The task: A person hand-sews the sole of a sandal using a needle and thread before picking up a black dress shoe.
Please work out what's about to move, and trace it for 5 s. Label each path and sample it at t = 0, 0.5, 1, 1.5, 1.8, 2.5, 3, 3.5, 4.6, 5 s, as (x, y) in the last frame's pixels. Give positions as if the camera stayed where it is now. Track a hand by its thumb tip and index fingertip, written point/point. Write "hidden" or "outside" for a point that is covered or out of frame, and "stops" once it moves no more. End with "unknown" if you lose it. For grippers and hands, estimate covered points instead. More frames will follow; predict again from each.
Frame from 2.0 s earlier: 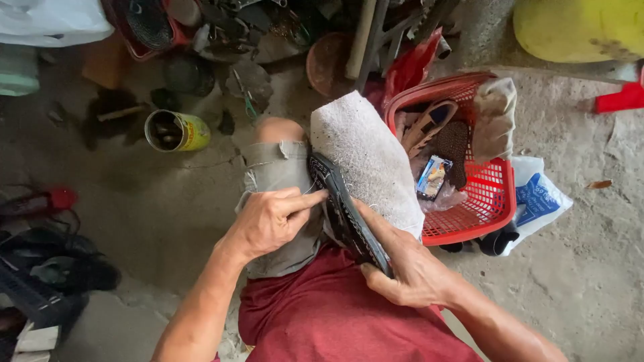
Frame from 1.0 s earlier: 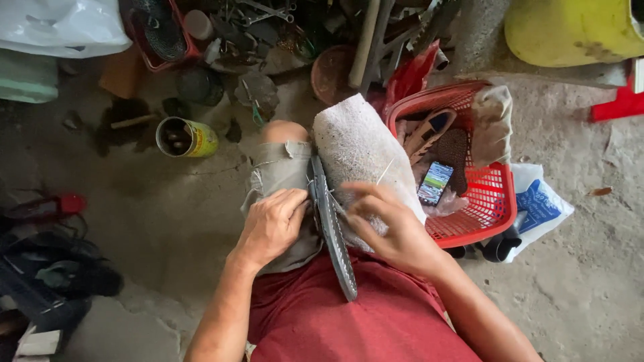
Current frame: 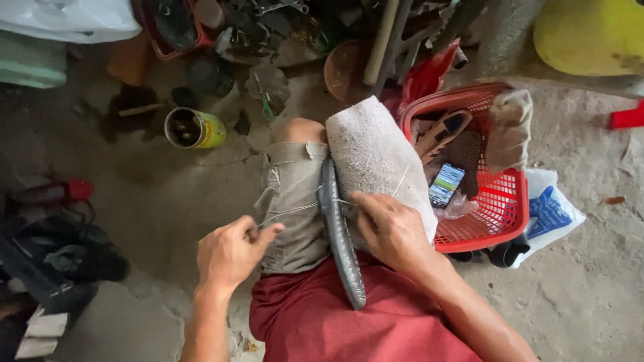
black sandal with white stitching: (341, 231) (340, 236) (352, 223) (350, 224) (350, 224) (354, 220) (356, 223) (361, 221) (367, 220) (390, 224)
sewing awl needle: (325, 207) (325, 211) (325, 215) (313, 209) (340, 207) (344, 219) (340, 214) (306, 199) (307, 213) (307, 219)
white thread: (294, 210) (305, 205) (329, 201) (325, 198) (335, 195) (327, 195) (335, 194) hidden hidden (352, 202)
left hand: (282, 229)/(249, 246) (289, 213)/(290, 230) (328, 214)/(330, 224) (308, 213)/(311, 204) (333, 204)/(328, 195) (338, 218)/(329, 237) (334, 201)/(334, 194) (331, 199)/(347, 206) (342, 201)/(348, 198) (332, 204)/(338, 200)
right hand: (359, 213)/(347, 200) (389, 253)/(387, 257) (368, 251)/(364, 209) (377, 246)/(367, 209) (377, 245)/(366, 210) (364, 236)/(358, 208) (368, 233)/(363, 205) (376, 233)/(369, 209) (385, 236)/(373, 215) (418, 225)/(405, 211)

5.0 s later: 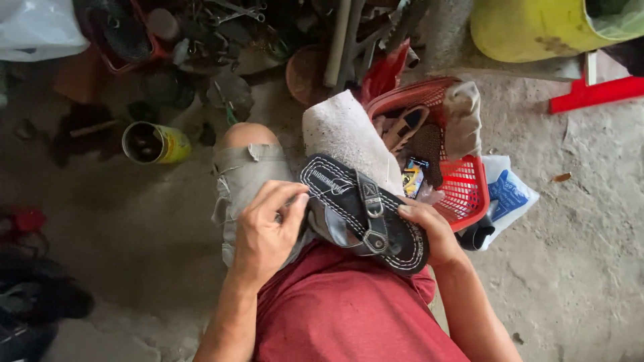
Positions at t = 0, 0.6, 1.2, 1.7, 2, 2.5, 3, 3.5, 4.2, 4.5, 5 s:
black sandal with white stitching: (364, 213) (363, 212) (357, 214) (329, 216) (326, 219) (325, 221) (341, 208) (334, 205) (334, 214) (336, 211) (333, 201)
sewing awl needle: (281, 214) (342, 199) (281, 223) (61, 281) (146, 254) (288, 208) (297, 207) (301, 209) (312, 205) stops
white thread: (324, 193) (341, 188) (313, 204) (199, 225) (288, 201) (329, 202) (322, 197) (264, 206) (353, 201) (361, 201) (348, 200)
left hand: (305, 197)/(310, 193) (334, 192)/(339, 188) (282, 223)/(288, 241) (75, 267)/(59, 261) (263, 216)/(261, 193) (288, 212)/(296, 206) (293, 214)/(300, 200) (295, 210)/(293, 221) (302, 208)/(310, 200) (308, 202)/(313, 203) (302, 198)/(306, 199)
right hand: (390, 211)/(377, 200) (394, 212)/(373, 203) (379, 222)/(360, 213) (346, 232)/(345, 210) (405, 185)/(412, 180) (338, 209)/(338, 203) (341, 266)/(347, 203) (326, 254)/(340, 223) (444, 172)/(442, 166) (429, 195)/(439, 175) (413, 185)/(433, 154)

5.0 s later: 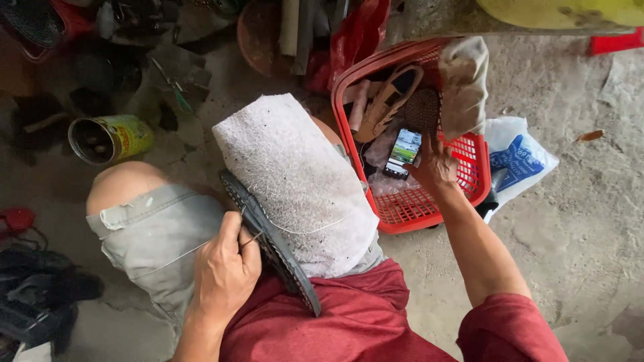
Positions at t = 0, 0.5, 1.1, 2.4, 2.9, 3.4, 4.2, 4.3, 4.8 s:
black sandal with white stitching: (272, 242) (272, 240) (274, 241) (249, 270) (230, 315) (232, 285) (257, 280) (258, 282) (258, 286)
sewing awl needle: (252, 239) (251, 238) (253, 239) (226, 240) (206, 253) (182, 268) (232, 259) stops
white thread: (297, 231) (297, 233) (298, 232) (298, 220) (252, 260) outside (204, 247) stops
left hand: (239, 236)/(241, 239) (238, 235)/(241, 238) (241, 236)/(243, 237) (230, 241)/(239, 237) (210, 274)/(229, 268) (209, 263)/(216, 265) (238, 257)/(251, 255) (237, 257)/(249, 256) (242, 258)/(254, 261)
right hand: (402, 166)/(425, 128) (428, 146)/(425, 128) (427, 150)/(424, 129) (256, 343)/(275, 299) (251, 305)/(239, 265) outside (281, 323)/(284, 279) (282, 321)/(285, 279) (286, 320)/(278, 271)

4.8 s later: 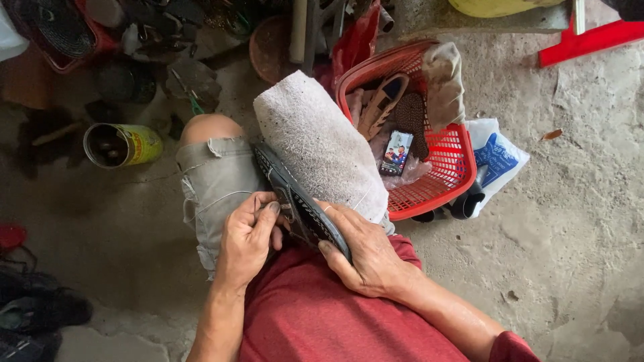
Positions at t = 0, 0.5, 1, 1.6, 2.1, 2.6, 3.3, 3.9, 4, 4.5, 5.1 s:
black sandal with white stitching: (301, 206) (335, 204) (339, 197) (339, 196) (338, 195) (339, 194) (320, 202) (305, 200) (302, 197) (299, 201) (296, 211)
sewing awl needle: (267, 208) (217, 206) (305, 194) (316, 185) (316, 185) (315, 184) (292, 195) hidden hidden hidden (271, 194)
white thread: (238, 193) (255, 191) (241, 201) (241, 201) (241, 201) (241, 201) (287, 194) (323, 189) (320, 188) (321, 189) (317, 194)
left hand: (276, 203)/(286, 208) (229, 211)/(220, 187) (283, 227)/(295, 196) (295, 215)/(307, 189) (300, 217)/(308, 188) (296, 218)/(307, 188) (266, 225)/(291, 194) (250, 217)/(270, 202) (253, 215)/(273, 201) (265, 214)/(276, 200) (263, 210)/(272, 200)
right hand: (323, 244)/(313, 204) (390, 217)/(366, 210) (398, 195)/(376, 185) (397, 191)/(377, 181) (397, 192)/(377, 181) (398, 192)/(377, 181) (351, 243)/(341, 200) (322, 255)/(303, 196) (323, 254)/(303, 194) (320, 255)/(301, 194) (301, 267)/(300, 200)

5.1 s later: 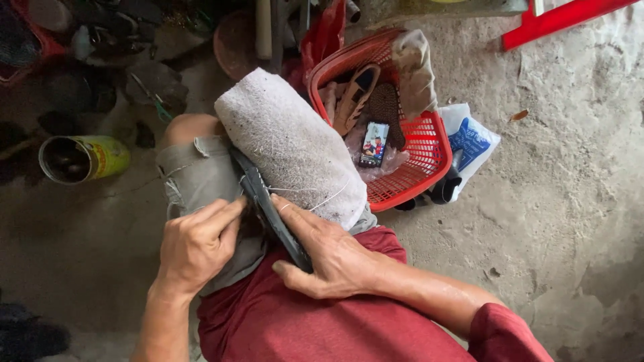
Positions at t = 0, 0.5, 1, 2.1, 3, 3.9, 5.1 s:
black sandal with white stitching: (270, 211) (268, 211) (270, 224) (267, 225) (253, 227) (257, 215) (300, 201)
sewing awl needle: (245, 195) hidden hidden hidden hidden (241, 230) (285, 206)
white thread: (292, 191) (291, 190) (299, 185) (271, 205) (207, 208) (263, 206) (216, 205)
left hand: (237, 212)/(246, 202) (231, 208)/(244, 202) (238, 209)/(239, 221) (243, 212)/(238, 221) (204, 229)/(206, 254) (247, 241)/(238, 270) (261, 195)/(265, 185)
right hand: (280, 268)/(274, 199) (274, 278)/(272, 202) (353, 164)/(364, 149) (278, 208)/(255, 188) (313, 253)/(309, 249) (274, 270)/(273, 199) (348, 205)/(359, 225)

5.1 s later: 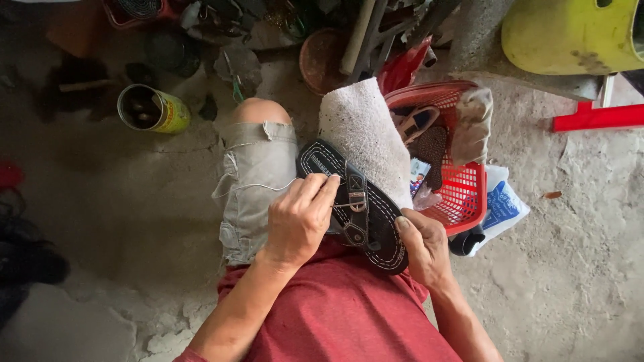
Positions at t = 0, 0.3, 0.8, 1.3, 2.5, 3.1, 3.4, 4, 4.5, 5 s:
black sandal with white stitching: (355, 206) (355, 207) (339, 199) (339, 207) (333, 202) (351, 197) (366, 197) stops
sewing awl needle: (347, 205) (349, 195) (181, 239) hidden hidden hidden hidden (371, 194) (360, 185) (365, 185)
white thread: (287, 186) (274, 188) (257, 205) (304, 184) (345, 204) (328, 185) (326, 181) (298, 185) stops
left hand: (329, 189)/(337, 181) (328, 184)/(337, 180) (186, 225)/(181, 252) (185, 190)/(187, 185) (306, 196)/(316, 205) (320, 196)/(327, 188) (304, 210)/(315, 184) (353, 221)/(371, 203) (341, 217)/(353, 200) (347, 215)/(360, 196)
right hand: (401, 222)/(405, 243) (399, 224)/(406, 244) (350, 249)/(365, 240) (386, 199)/(396, 180) (344, 261)/(362, 234) (381, 228)/(368, 206) (414, 202)/(407, 190) (414, 205)/(409, 195) (414, 199)/(407, 187) (414, 198)/(409, 186)

